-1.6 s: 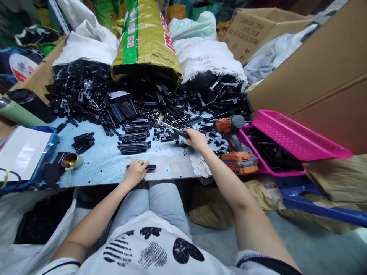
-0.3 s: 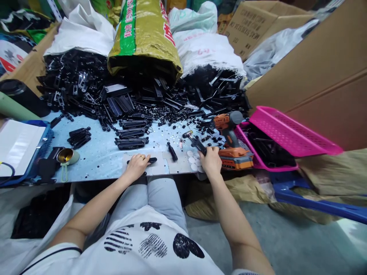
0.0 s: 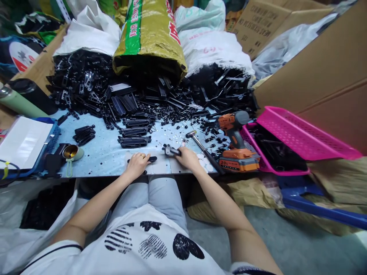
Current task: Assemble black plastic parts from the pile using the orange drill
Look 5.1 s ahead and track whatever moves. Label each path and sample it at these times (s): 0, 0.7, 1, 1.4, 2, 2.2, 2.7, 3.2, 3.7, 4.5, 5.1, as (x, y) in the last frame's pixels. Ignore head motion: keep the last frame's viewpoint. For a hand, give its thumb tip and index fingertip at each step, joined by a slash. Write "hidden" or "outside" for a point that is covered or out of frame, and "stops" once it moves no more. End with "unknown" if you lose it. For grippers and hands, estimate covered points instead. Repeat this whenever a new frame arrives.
black plastic hinged bar: (144, 160) (143, 160) (143, 160) (142, 162) (149, 160) (149, 160) (149, 160) (151, 160) (152, 161) (143, 162) (143, 163)
black plastic forked arm: (173, 151) (170, 165) (171, 164) (172, 162) (171, 164) (173, 164) (173, 164) (173, 164) (171, 163) (164, 164) (168, 159)
left hand: (149, 161)/(149, 154) (153, 161)/(156, 155) (155, 163)/(156, 156) (157, 168)/(153, 157) (155, 134)/(155, 135) (155, 133)/(157, 135) (130, 155)/(135, 157) (139, 159)/(141, 158) (159, 168)/(159, 156) (146, 156)/(139, 160) (144, 154)/(137, 159)
right hand: (173, 150)/(178, 147) (162, 170)/(164, 165) (161, 170)/(164, 166) (159, 165)/(160, 162) (171, 156)/(173, 154) (179, 127)/(179, 125) (172, 134)/(174, 135) (165, 155)/(164, 156) (166, 167)/(162, 158) (157, 167)/(168, 162) (146, 168)/(149, 157)

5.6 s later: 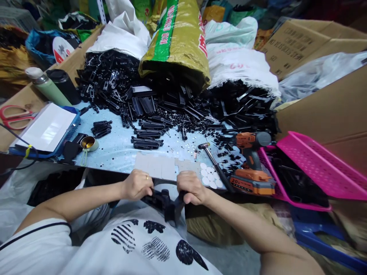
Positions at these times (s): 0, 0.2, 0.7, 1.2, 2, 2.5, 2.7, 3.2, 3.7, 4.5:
black plastic hinged bar: (155, 200) (161, 210) (155, 154) (140, 154) stops
black plastic forked arm: (178, 206) (176, 215) (158, 157) hidden hidden hidden hidden hidden hidden hidden
black plastic hinged bar: hidden hidden (193, 113) (200, 126) (178, 159) (167, 163) (168, 164) (167, 167) (160, 170) (162, 166)
left hand: (151, 190)/(149, 188) (148, 216)/(160, 198) (154, 159)/(153, 150) (185, 135)/(181, 132) (147, 163)/(150, 158) (160, 167)/(163, 158) (160, 165)/(163, 156) (162, 165)/(167, 157) (150, 169)/(152, 160) (153, 171)/(157, 160)
right hand: (184, 199)/(180, 193) (170, 192)/(154, 186) (196, 119)/(200, 113) (199, 138)/(199, 131) (177, 163)/(177, 154) (169, 169)/(165, 156) (171, 168)/(168, 153) (164, 171)/(166, 155) (213, 117)/(216, 114) unknown

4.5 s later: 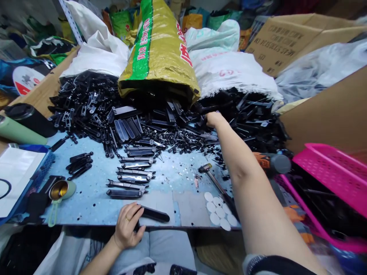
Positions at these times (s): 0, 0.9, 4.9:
black plastic hinged bar: (152, 215) (145, 199) (175, 206)
black plastic forked arm: hidden (176, 191) (185, 207)
left hand: (141, 224)/(144, 209) (146, 208)/(149, 201) (185, 179)/(185, 178)

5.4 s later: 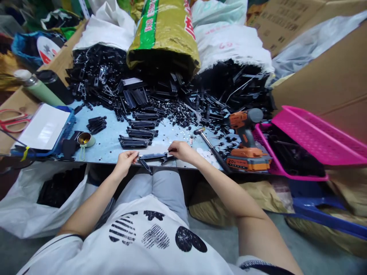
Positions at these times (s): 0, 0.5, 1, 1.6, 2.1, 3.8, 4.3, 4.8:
orange cordless drill: (247, 138) (247, 138) (247, 138) (247, 138) (247, 138) (247, 138) (239, 138) (165, 100)
black plastic hinged bar: (153, 157) (153, 156) (153, 153) (142, 159) (155, 157) (132, 154) stops
black plastic forked arm: (169, 159) (167, 158) (167, 157) (178, 164) (170, 161) hidden hidden hidden
left hand: (139, 152)/(138, 153) (141, 154)/(143, 152) (141, 153)/(145, 149) (146, 162)/(143, 165) (156, 167)/(155, 156) (145, 156)/(141, 140) (152, 125)/(145, 117) (163, 132)/(157, 122)
right hand: (169, 154)/(168, 153) (169, 152)/(167, 155) (165, 154)/(163, 152) (142, 157)/(136, 149) (162, 166)/(161, 151) (228, 134)/(248, 127) (223, 129)/(227, 129) (153, 108)/(157, 106)

